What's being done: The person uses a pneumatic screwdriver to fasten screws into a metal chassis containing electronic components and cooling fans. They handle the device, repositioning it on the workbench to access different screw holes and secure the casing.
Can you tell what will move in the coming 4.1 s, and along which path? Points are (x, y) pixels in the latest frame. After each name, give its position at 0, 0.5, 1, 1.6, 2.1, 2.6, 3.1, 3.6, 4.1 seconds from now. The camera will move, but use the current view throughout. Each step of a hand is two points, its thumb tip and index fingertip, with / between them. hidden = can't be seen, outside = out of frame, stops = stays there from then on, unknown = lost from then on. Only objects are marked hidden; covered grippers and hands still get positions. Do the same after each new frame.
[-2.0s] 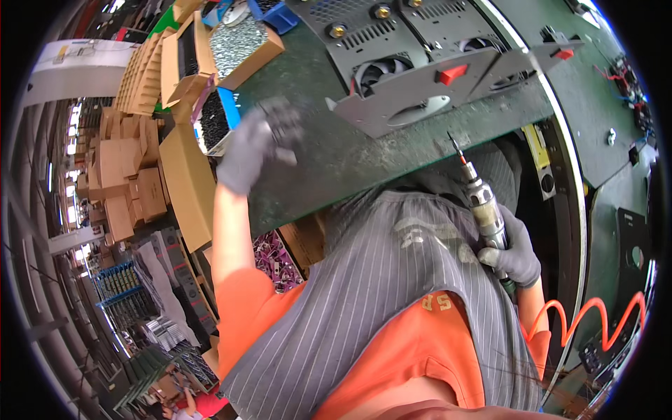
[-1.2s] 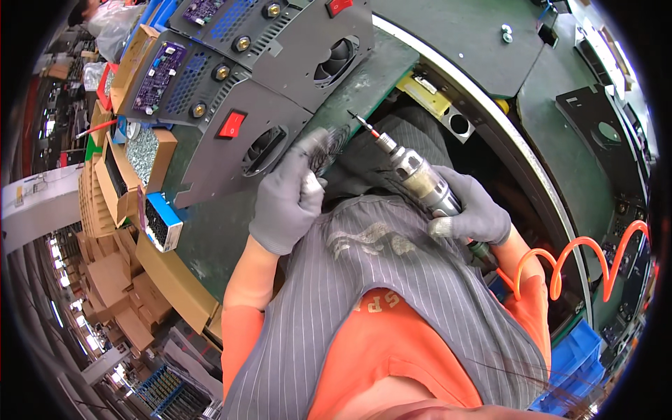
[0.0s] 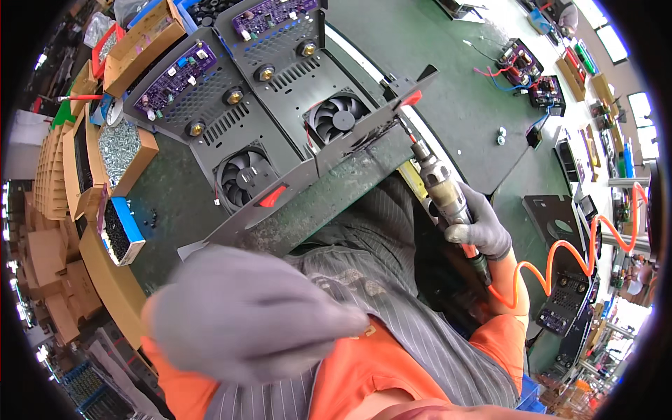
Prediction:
pneumatic screwdriver: (446, 195) (450, 197) (461, 211) (466, 212) (456, 197) (404, 213) (392, 222) (389, 236) (387, 234)
gray metal chassis with red switch: (320, 94) (320, 94) (320, 94) (320, 94) (320, 94) (329, 98) (339, 106) (322, 113) (322, 113)
black cooling fan: (339, 120) (352, 123) (383, 132) (385, 125) (380, 123) (367, 138) stops
left hand: (319, 348)/(336, 318) (332, 110)/(314, 106) (369, 144)/(378, 121) (367, 133)/(385, 109) (368, 134)/(380, 110) (327, 129)/(340, 122) (290, 176)/(307, 149) (143, 163)/(145, 147) (163, 212)/(161, 203)
right hand: (449, 239)/(436, 188) (452, 239)/(439, 197) (460, 247)/(452, 206) (463, 248)/(452, 204) (453, 245)/(444, 189) (397, 241)/(393, 209) (392, 263)/(383, 217) (386, 271)/(380, 231) (383, 262)/(379, 226)

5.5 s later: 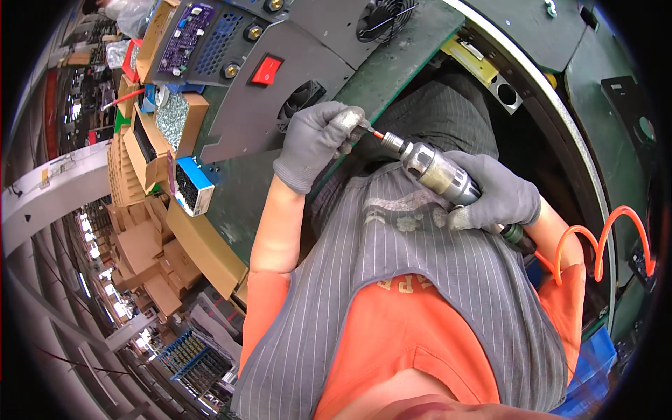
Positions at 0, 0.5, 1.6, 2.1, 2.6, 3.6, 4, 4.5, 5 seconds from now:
pneumatic screwdriver: (441, 176) (456, 3) outside (470, 28) (492, 53) (459, 113) (447, 102) (446, 102) (453, 94)
gray metal chassis with red switch: (336, 21) (336, 21) (336, 21) (336, 21) (340, 23) (349, 28) (348, 21) (339, 34) (348, 44)
black wire fan grille: (388, 19) (386, 17) (380, 19) (390, 36) (388, 31) (383, 22) stops
left hand: (354, 108)/(362, 125) (412, 99)/(368, 41) (371, 72)/(361, 29) (404, 52)/(379, 38) (377, 35)/(364, 45) outside/(330, 9) outside/(326, 11) (331, 2)/(303, 22) (319, 10)/(323, 13)
right hand: (453, 229)/(431, 179) (460, 55)/outside outside unknown

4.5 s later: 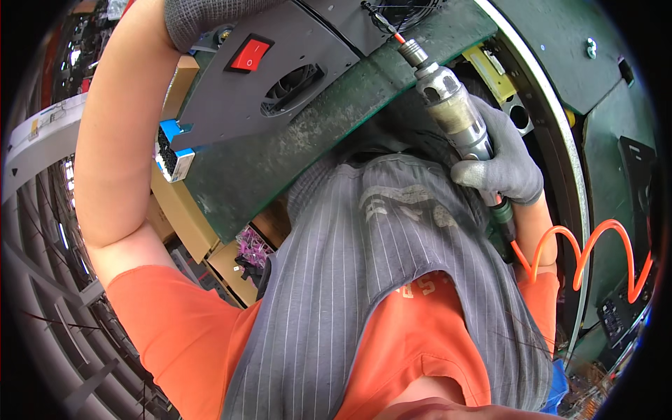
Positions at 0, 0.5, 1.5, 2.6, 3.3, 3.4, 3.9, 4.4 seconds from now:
pneumatic screwdriver: (456, 115) (468, 115) (436, 152) (421, 193) (430, 185) (430, 185) (450, 135) (446, 121)
gray metal chassis with red switch: (352, 16) (360, 29) outside outside outside outside outside (347, 11)
small black screw: hidden hidden hidden (336, 118) (344, 85) (345, 80) (390, 50) (383, 46)
left hand: outside outside (198, 118)/(195, 113) (326, 123)/(346, 120) (314, 72)/(367, 82) (316, 71)/(370, 77) (382, 123)/(369, 27) outside
right hand: (462, 179)/(440, 107) (497, 162)/(449, 117) (431, 193)/(430, 146) (422, 248)/(412, 184) (433, 247)/(412, 182) (433, 245)/(413, 180) (444, 181)/(440, 133) (440, 162)/(435, 119)

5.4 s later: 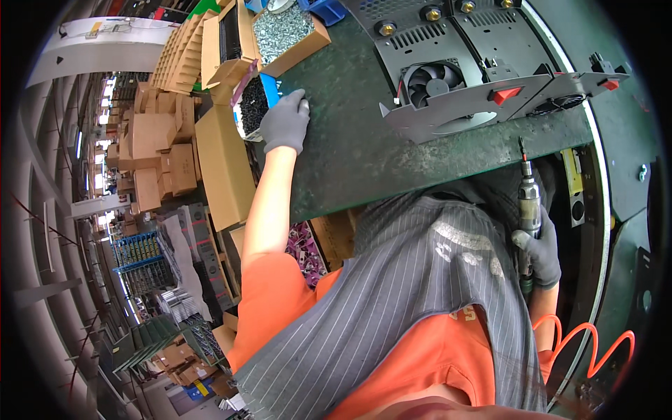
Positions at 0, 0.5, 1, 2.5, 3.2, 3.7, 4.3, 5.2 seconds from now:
pneumatic screwdriver: (529, 212) (525, 211) (522, 241) (575, 187) (542, 209) (546, 206) (498, 228) (427, 191)
small black screw: hidden hidden (491, 145) (560, 110) hidden hidden hidden hidden
left hand: (305, 100)/(302, 93) (316, 113)/(328, 112) (484, 132)/(496, 143) (571, 88)/(559, 83) (416, 152)/(406, 139) (318, 110)/(318, 98) (341, 117)/(356, 109) (354, 128)/(370, 131)
right hand: (516, 238)/(521, 204) (510, 238)/(519, 204) (508, 283)/(513, 232) (566, 208)/(567, 182) (529, 230)/(535, 199) (533, 223)/(538, 199) (486, 271)/(491, 219) (419, 235)/(420, 186)

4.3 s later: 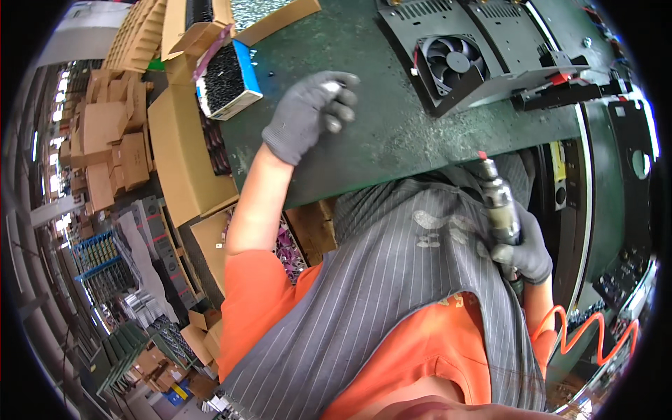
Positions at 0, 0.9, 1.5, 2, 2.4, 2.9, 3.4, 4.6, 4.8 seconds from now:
pneumatic screwdriver: (502, 213) (436, 176) (422, 142) (422, 136) (427, 141) (507, 230) (518, 230) (550, 196) (550, 189)
black wire fan grille: hidden hidden hidden hidden (207, 34) (409, 153) (463, 153) (502, 118) (501, 114)
small black screw: hidden (361, 109) (354, 67) (357, 63) (359, 60) (462, 130) (491, 129) (528, 105) (527, 102)
left hand: (335, 90)/(352, 82) (354, 103)/(367, 107) (172, 25)/(174, 16) (195, 20)/(193, 16) (195, 22)/(208, 15) (391, 159)/(416, 162) (433, 144)/(451, 156) (458, 132)/(473, 138) (458, 128)/(470, 151)
right hand: (497, 257)/(490, 204) (432, 223)/(425, 170) (423, 179)/(409, 137) (423, 170)/(408, 133) (433, 179)/(413, 136) (498, 284)/(493, 227) (510, 278)/(504, 222) (545, 240)/(536, 195) (548, 236)/(535, 190)

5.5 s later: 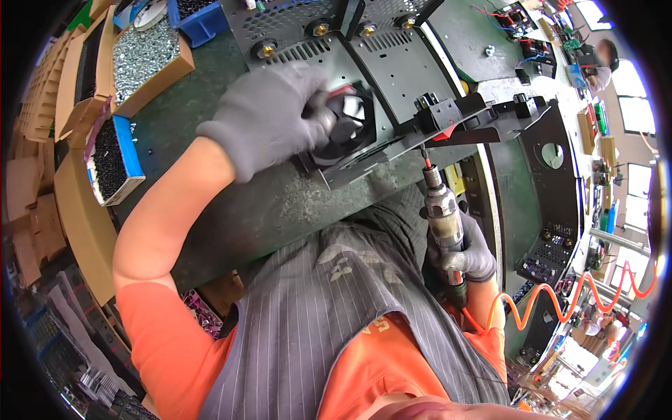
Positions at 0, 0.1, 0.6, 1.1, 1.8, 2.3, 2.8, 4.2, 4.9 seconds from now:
pneumatic screwdriver: (444, 220) (447, 220) (460, 237) (459, 233) (408, 229) (392, 225) (377, 254) (368, 243) (382, 266)
gray metal chassis with red switch: (331, 89) (331, 89) (331, 89) (331, 89) (338, 116) (330, 105) (337, 120) (345, 131) (345, 131)
black cooling fan: (344, 121) (363, 147) (393, 138) (391, 141) (366, 144) (370, 154) stops
left hand: (327, 115)/(314, 100) (349, 154)/(350, 129) (375, 138)/(392, 113) (376, 144)/(395, 116) (337, 86)/(344, 75) (303, 150)/(318, 117) (285, 142)/(293, 112) (160, 149)/(157, 147) (303, 196)/(320, 188)
right hand: (448, 268)/(427, 211) (450, 270)/(429, 213) (453, 280)/(441, 226) (448, 275)/(442, 219) (402, 259)/(395, 224) (389, 258)/(383, 227) (380, 297)/(364, 248) (367, 276)/(353, 235) (384, 309)/(366, 262)

